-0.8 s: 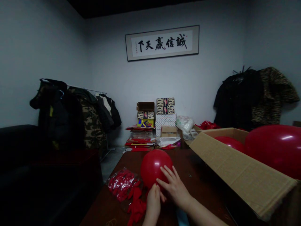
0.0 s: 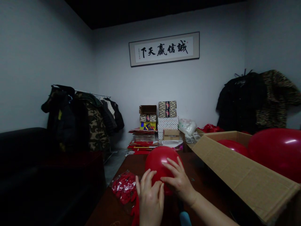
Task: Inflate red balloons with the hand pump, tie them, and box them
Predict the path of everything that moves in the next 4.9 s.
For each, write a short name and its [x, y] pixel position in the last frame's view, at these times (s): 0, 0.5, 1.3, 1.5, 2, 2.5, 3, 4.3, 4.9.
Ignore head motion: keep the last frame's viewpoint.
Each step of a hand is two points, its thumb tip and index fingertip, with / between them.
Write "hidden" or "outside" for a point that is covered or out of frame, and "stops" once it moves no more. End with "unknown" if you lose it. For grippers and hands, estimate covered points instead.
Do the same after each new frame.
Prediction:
inflated red balloon: [163, 169] [175, 166] [174, 184] [178, 182] [175, 186] [172, 189] [176, 187] [176, 190] [174, 189]
small thin rubber band: hidden hidden hidden hidden hidden [211, 212] [198, 198] [186, 189] [181, 189]
left hand: [159, 185]/[163, 183] [177, 181]/[180, 182] [195, 201]/[196, 198] [198, 204]/[198, 200] [201, 208]/[201, 204] [201, 210]/[200, 206] [197, 201]/[197, 199] [185, 193]/[189, 195] [174, 188]/[179, 191]
right hand: [166, 181]/[161, 179] [183, 182]/[179, 167] [214, 209]/[203, 198] [220, 218]/[209, 209] [219, 225]/[214, 224] [216, 219]/[213, 222] [200, 199]/[199, 200] [188, 190]/[187, 191] [186, 192]/[185, 192]

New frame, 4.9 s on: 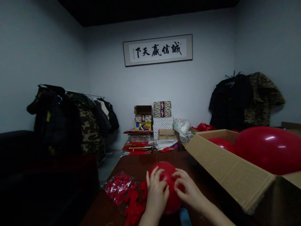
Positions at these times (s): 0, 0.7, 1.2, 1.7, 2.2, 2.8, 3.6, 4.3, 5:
inflated red balloon: [165, 187] [161, 190] [163, 195] [165, 191] [168, 190] [165, 195] [159, 195] [151, 198] [151, 199]
small thin rubber band: [172, 187] [172, 194] [169, 187] [167, 192] [163, 194] [161, 195] [158, 198] [154, 201] [152, 201]
left hand: [165, 186]/[170, 189] [165, 187]/[169, 188] [166, 192]/[170, 193] [167, 196]/[171, 193] [165, 194]/[165, 195] [158, 197]/[168, 194] [154, 207]/[155, 210] [147, 189]/[151, 181] [145, 187]/[146, 180]
right hand: [176, 189]/[176, 190] [175, 200]/[177, 202] [170, 188]/[168, 182] [167, 197]/[163, 192] [165, 197]/[162, 194] [162, 196]/[161, 196] [164, 202]/[158, 198] [158, 205]/[153, 204] [155, 205]/[149, 204]

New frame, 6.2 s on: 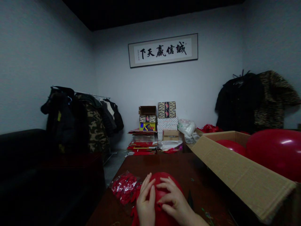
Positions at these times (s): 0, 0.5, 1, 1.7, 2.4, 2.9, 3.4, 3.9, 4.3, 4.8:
small thin rubber band: [159, 203] [159, 205] [158, 207] [159, 204] [159, 205] [162, 203] [161, 199] [164, 198] [165, 198] [167, 198]
left hand: [153, 187]/[155, 180] [155, 188]/[155, 183] [153, 190]/[154, 185] [151, 195]/[154, 190] [151, 194]/[151, 185] [161, 206]/[163, 193] [159, 200]/[163, 197] [162, 201]/[166, 197] [162, 201]/[167, 197] [165, 202]/[169, 199]
right hand: [163, 207]/[157, 206] [162, 210]/[156, 209] [162, 211]/[155, 211] [162, 207]/[157, 205] [162, 210]/[156, 208] [161, 206]/[159, 208] [161, 202]/[160, 200] [167, 199]/[168, 195] [166, 202]/[165, 199] [167, 201]/[166, 202]

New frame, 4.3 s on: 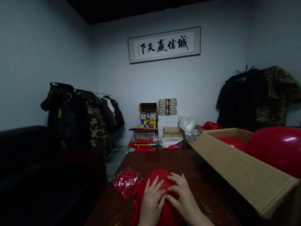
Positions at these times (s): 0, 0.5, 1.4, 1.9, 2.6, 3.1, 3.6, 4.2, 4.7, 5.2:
small thin rubber band: [166, 193] [168, 193] [171, 190] [168, 193] [171, 186] [168, 189] [164, 194] [164, 192] stops
right hand: [166, 197]/[166, 194] [168, 195]/[167, 197] [175, 188]/[176, 191] [172, 192]/[172, 196] [174, 181]/[176, 183] [170, 182]/[167, 180] [166, 201]/[162, 186] [164, 195]/[159, 186] [165, 196]/[157, 190] [165, 196]/[160, 191]

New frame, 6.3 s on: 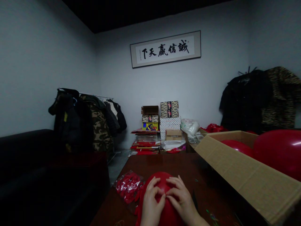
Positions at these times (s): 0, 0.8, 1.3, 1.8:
small thin rubber band: [166, 195] [167, 197] [169, 202] [170, 204]
left hand: [161, 195]/[163, 197] [162, 199]/[166, 198] [165, 205]/[172, 199] [165, 206]/[172, 201]
right hand: [168, 197]/[166, 196] [171, 197]/[168, 198] [172, 202]/[170, 203] [175, 203]/[172, 204]

